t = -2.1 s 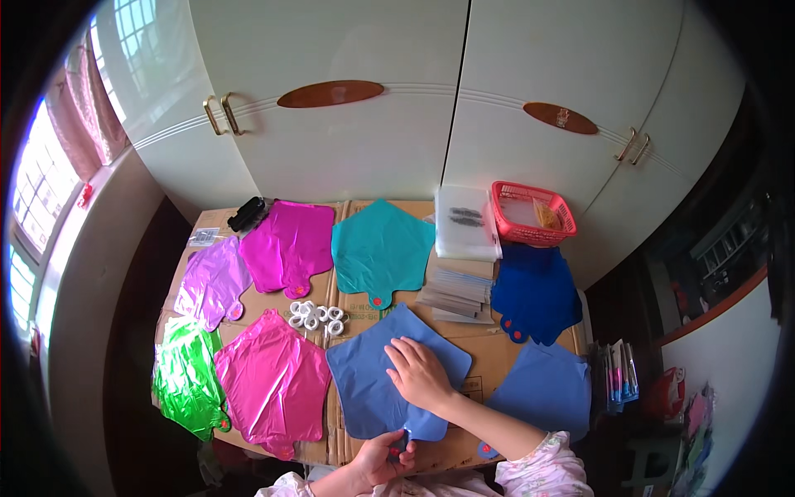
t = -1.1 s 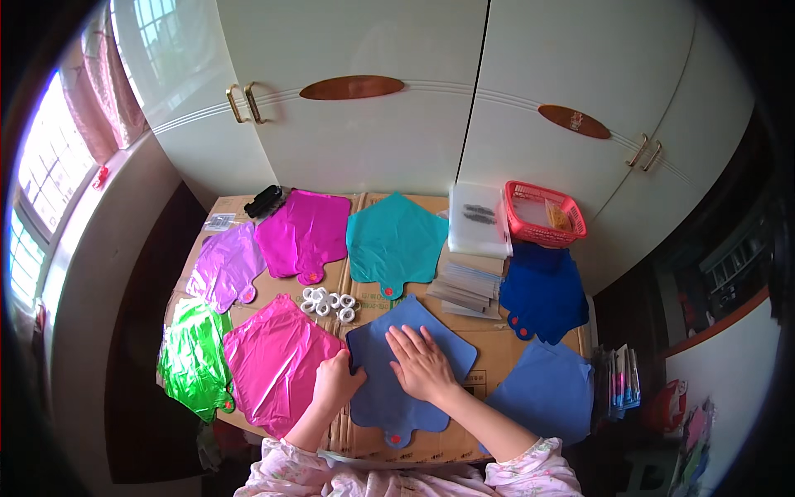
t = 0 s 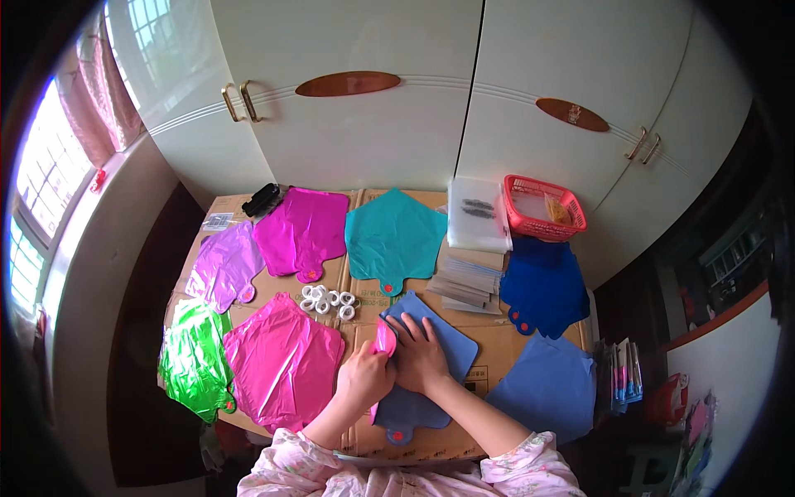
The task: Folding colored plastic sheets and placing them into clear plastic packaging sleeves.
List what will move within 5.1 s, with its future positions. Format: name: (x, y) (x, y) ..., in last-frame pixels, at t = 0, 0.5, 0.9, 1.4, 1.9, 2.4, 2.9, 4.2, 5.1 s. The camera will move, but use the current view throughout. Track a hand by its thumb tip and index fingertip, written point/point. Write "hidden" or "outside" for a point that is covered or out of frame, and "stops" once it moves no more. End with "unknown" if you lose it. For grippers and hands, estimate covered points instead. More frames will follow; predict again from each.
left hand: (390, 364)/(383, 362) (394, 378)/(391, 364) (399, 378)/(396, 361) (387, 385)/(386, 354) (391, 390)/(394, 337) (392, 390)/(394, 337) (386, 353)/(389, 320) (391, 399)/(383, 332) (395, 419)/(414, 356)
right hand: (389, 357)/(386, 329) (391, 358)/(387, 333) (403, 344)/(405, 332) (407, 340)/(413, 335) (411, 342)/(414, 337) (404, 351)/(406, 339) (401, 374)/(402, 355) (402, 406)/(400, 359) (434, 352)/(452, 327)

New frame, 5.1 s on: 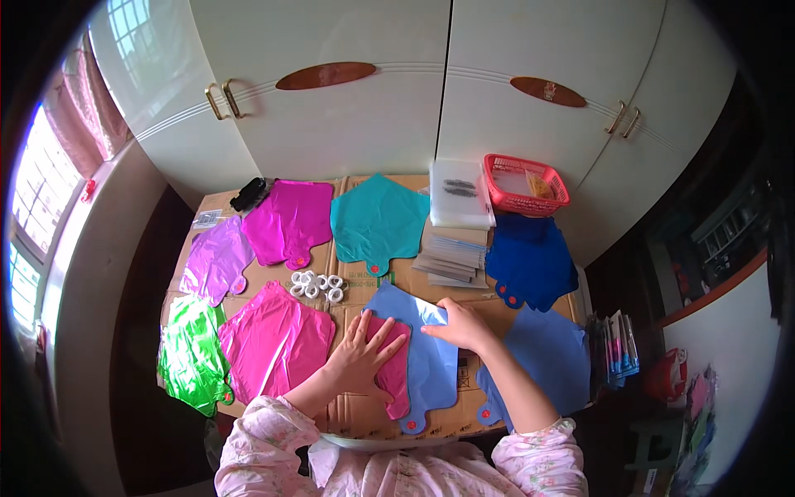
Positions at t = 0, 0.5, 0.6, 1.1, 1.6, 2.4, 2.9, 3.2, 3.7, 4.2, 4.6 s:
right hand: (424, 330)/(441, 305) (439, 343)/(457, 322) (438, 360)/(458, 334) (435, 342)/(461, 303) (402, 378)/(401, 348) (400, 378)/(397, 356) (400, 382)/(397, 361) (400, 380)/(397, 358) (401, 378)/(394, 358) (423, 337)/(419, 321) (432, 385)/(431, 360)

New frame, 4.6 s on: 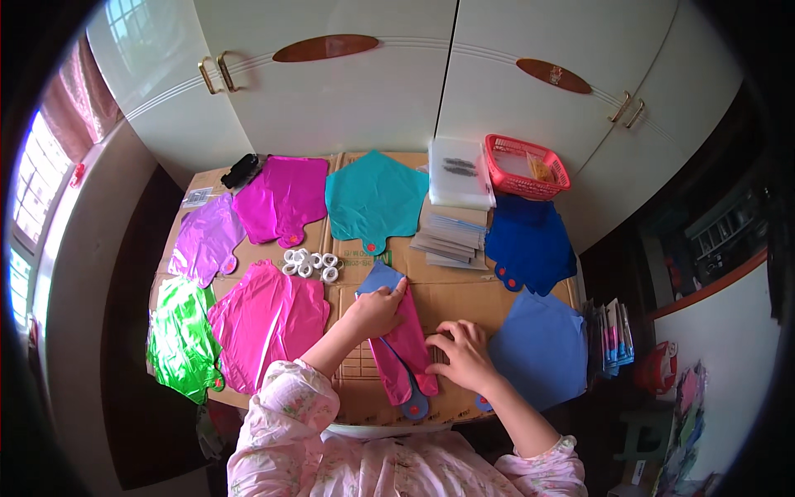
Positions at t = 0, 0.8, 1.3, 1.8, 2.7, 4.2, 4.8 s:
left hand: (402, 322)/(402, 277) (403, 322)/(402, 275) (374, 315)/(362, 304) (377, 320)/(369, 315) (400, 342)/(416, 323) (399, 341)/(401, 277) (400, 341)/(403, 277)
right hand: (429, 369)/(429, 342) (401, 368)/(407, 351) (403, 367)/(402, 354) (404, 371)/(402, 354) (403, 372)/(401, 354) (425, 358)/(433, 336) (417, 380)/(412, 365)

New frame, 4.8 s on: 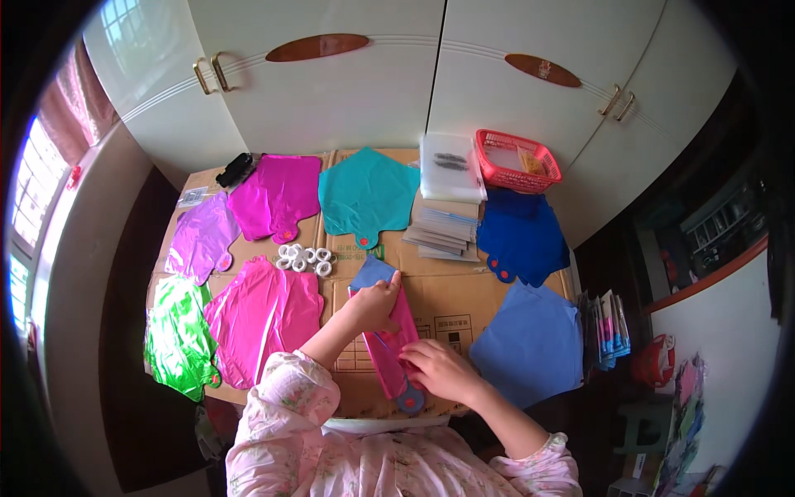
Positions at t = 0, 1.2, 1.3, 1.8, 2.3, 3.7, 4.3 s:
blue and pink foil balloon sheets: (393, 338) (389, 332) (389, 332) (387, 333) (388, 332) (406, 365) (406, 371)
left hand: (394, 334)/(395, 271) (375, 341)/(357, 335) (375, 342)/(358, 336) (378, 344)/(358, 338) (376, 343)/(363, 336) (368, 362)/(380, 353) (363, 370)/(382, 354)
right hand: (411, 373)/(406, 358) (394, 364)/(391, 355) (394, 364)/(392, 356) (394, 363)/(394, 351) (395, 359)/(396, 342) (398, 370)/(407, 344) (397, 378)/(406, 348)

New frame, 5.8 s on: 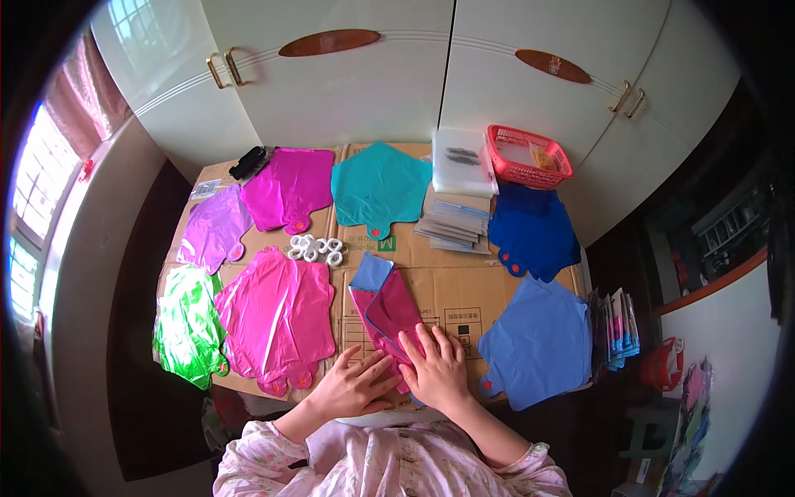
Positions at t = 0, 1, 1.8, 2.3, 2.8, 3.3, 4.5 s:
blue and pink foil balloon sheets: (393, 324) (394, 321) (396, 322) (405, 349) (415, 362) stops
left hand: (390, 403)/(401, 376) (380, 333)/(361, 311) (385, 334)/(370, 323) (378, 345)/(388, 335) (383, 360)/(398, 338) (383, 368)/(398, 338) (377, 383)/(376, 357)
right hand: (405, 365)/(404, 334) (407, 364)/(404, 336) (404, 365)/(400, 342) (405, 366)/(406, 341) (402, 382)/(410, 342) (432, 331)/(424, 321) (402, 360)/(393, 323)

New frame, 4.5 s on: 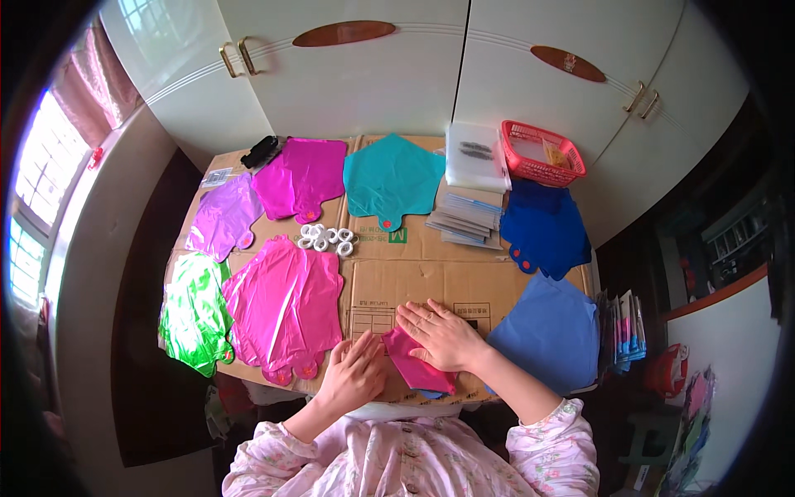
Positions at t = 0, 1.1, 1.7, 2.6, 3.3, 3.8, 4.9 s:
blue and pink foil balloon sheets: (420, 360) (420, 359) (420, 361) (413, 388) (407, 355) (409, 350) (417, 341)
left hand: (383, 376)/(383, 349) (385, 380)/(371, 340) (392, 401)/(399, 359) (386, 409)/(396, 400) (372, 355)/(373, 351) (377, 352)/(377, 349) (394, 325)/(391, 324)
right hand: (409, 353)/(401, 315) (408, 353)/(394, 324) (409, 360)/(395, 324) (411, 386)/(399, 351) (439, 351)/(429, 350) (432, 347)/(432, 339) (438, 324)/(437, 325)

